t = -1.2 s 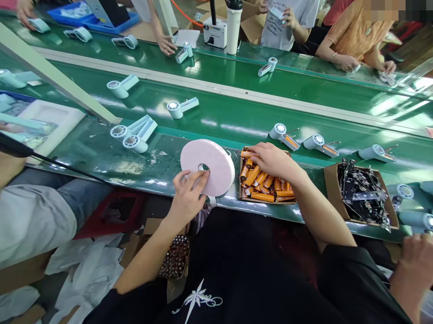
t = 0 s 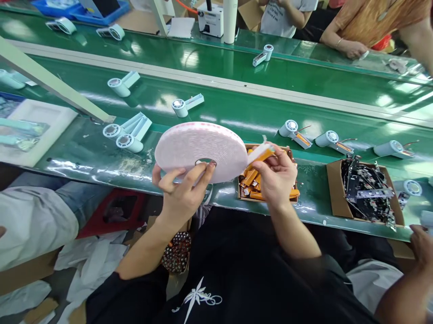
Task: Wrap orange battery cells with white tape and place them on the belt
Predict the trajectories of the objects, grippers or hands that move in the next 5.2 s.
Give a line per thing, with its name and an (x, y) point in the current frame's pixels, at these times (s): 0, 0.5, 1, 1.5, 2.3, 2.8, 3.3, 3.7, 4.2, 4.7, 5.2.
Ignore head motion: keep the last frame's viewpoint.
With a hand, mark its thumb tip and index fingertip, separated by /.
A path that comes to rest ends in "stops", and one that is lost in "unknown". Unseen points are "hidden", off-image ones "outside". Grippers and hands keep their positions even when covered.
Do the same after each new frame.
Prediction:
white tape roll: (202, 155) (191, 173) (185, 171) (185, 171) (185, 171) (198, 164) (166, 149) (205, 151) (222, 162) (226, 162) (226, 159)
orange battery cell: hidden (424, 145) (398, 217) (281, 112) (319, 126) stops
orange battery cell: hidden hidden hidden hidden hidden hidden hidden (283, 154) (289, 146) (291, 169) (276, 168)
light blue fan housing: (187, 105) (187, 105) (211, 107) (255, 125) (269, 122) (295, 127) stops
left hand: (206, 181)/(215, 167) (199, 192)/(198, 172) (219, 112)/(215, 107) (257, 120)/(251, 121) (250, 130)/(250, 121) (198, 191)/(197, 169) (192, 174)/(176, 154) (204, 178)/(203, 156) (205, 183)/(223, 164) (211, 181)/(231, 166) (220, 178)/(234, 169)
right hand: (253, 160)/(259, 143) (391, 152)/(429, 139) (368, 207)/(392, 202) (264, 124)/(265, 119) (284, 135)/(278, 129) (264, 215)/(260, 195) (253, 199)/(246, 192) (283, 156)/(275, 151) (288, 151)/(281, 145) (277, 171)/(275, 162) (265, 176)/(269, 162)

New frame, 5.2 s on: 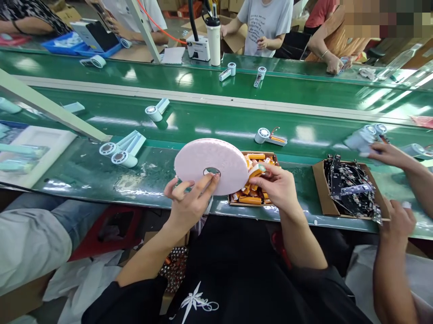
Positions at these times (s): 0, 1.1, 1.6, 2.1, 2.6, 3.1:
white tape roll: (211, 167) (178, 174) stops
orange battery cell: (256, 172) hidden hidden (257, 126) (246, 131) hidden
light blue fan housing: (157, 110) (163, 104) (235, 134) (238, 134) (240, 134) (245, 130)
left hand: (208, 186)/(219, 175) (186, 102)/(180, 93) (226, 133)/(233, 136) unknown

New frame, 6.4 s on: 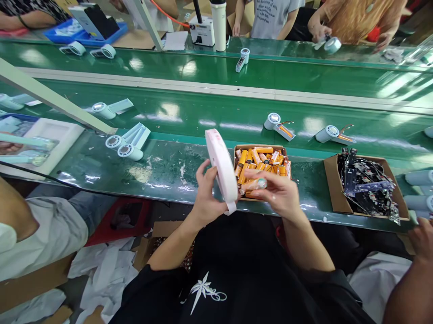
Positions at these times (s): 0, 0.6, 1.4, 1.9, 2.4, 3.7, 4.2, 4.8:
white tape roll: (217, 167) (216, 167) (226, 187) (188, 174) stops
orange battery cell: (254, 184) (259, 173) (311, 179) (345, 183) (295, 130) (264, 130) stops
light blue fan housing: (134, 146) (134, 146) (134, 146) (136, 141) (240, 125) (256, 126) stops
light blue fan housing: (111, 109) (111, 109) (111, 109) (111, 109) (111, 109) (111, 109) (129, 107) (140, 144)
right hand: (251, 192)/(250, 180) (254, 181)/(253, 172) unknown

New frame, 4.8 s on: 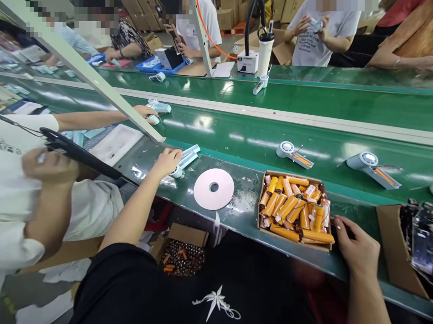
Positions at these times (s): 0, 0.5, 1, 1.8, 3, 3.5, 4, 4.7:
white tape roll: (214, 188) (212, 182) (199, 168) (241, 190) (218, 186) (212, 188) stops
orange battery cell: hidden hidden hidden (294, 229) hidden (431, 293) (418, 313) (388, 253)
light blue fan housing: (183, 166) (183, 166) (183, 166) (183, 166) (183, 166) (183, 163) (208, 165) (269, 152)
left hand: (179, 152)/(180, 152) (212, 204)/(214, 185) (221, 196)/(206, 174) (228, 207)/(244, 198) (223, 215)/(222, 194) (183, 172)/(183, 165) (211, 165)/(211, 159) (259, 155)/(260, 155)
right hand: (337, 221)/(335, 218) (351, 240)/(347, 234) (238, 245)/(240, 241) (286, 210)/(281, 192) unknown

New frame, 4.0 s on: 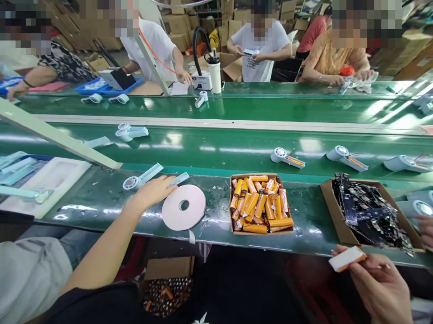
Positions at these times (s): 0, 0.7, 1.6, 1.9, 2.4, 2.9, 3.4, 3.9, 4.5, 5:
white tape roll: (184, 206) (184, 206) (184, 206) (184, 206) (185, 206) (186, 202) (168, 197) (204, 204) (199, 196) (197, 210)
orange battery cell: (348, 259) (322, 222) (260, 156) (256, 157) (261, 162) (273, 178) stops
orange battery cell: hidden hidden hidden hidden hidden hidden hidden (256, 198) (251, 208) (233, 235)
light blue fan housing: (173, 183) (229, 159) (251, 157) (252, 155) (254, 155) (266, 174) stops
left hand: (178, 182)/(178, 176) (223, 163)/(225, 162) (252, 150)/(254, 149) (255, 148)/(256, 148) (178, 228)/(183, 206) (193, 228)/(187, 206) (193, 217)/(180, 201) (201, 226)/(204, 209) (196, 221)/(200, 200) (231, 247)/(232, 226)
right hand: (347, 260)/(364, 263) (326, 225)/(342, 215) (260, 158)/(257, 153) (254, 162)/(252, 157) (258, 160)/(255, 158) (228, 244)/(225, 214) (226, 241)/(222, 234) (253, 200)/(252, 188) (250, 214)/(247, 200) (236, 241)/(232, 231)

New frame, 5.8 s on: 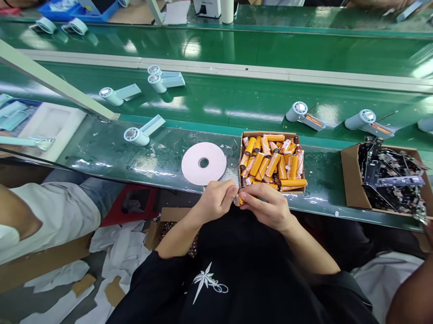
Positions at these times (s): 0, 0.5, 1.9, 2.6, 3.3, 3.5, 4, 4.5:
orange battery cell: (241, 199) (237, 201) (248, 213) (253, 198) (257, 200) stops
left hand: (237, 188)/(232, 200) (230, 192)/(229, 205) (237, 194)/(244, 200) (247, 204)/(249, 210) (245, 197)/(248, 203) (256, 208)/(253, 198) (254, 205)/(263, 208) (258, 204)/(250, 213)
right hand: (243, 203)/(240, 195) (242, 207)/(238, 195) (253, 218)/(253, 215) (254, 202)/(250, 189) (258, 210)/(267, 191) (255, 212)/(266, 194) (253, 213)/(267, 197) (248, 209)/(259, 202)

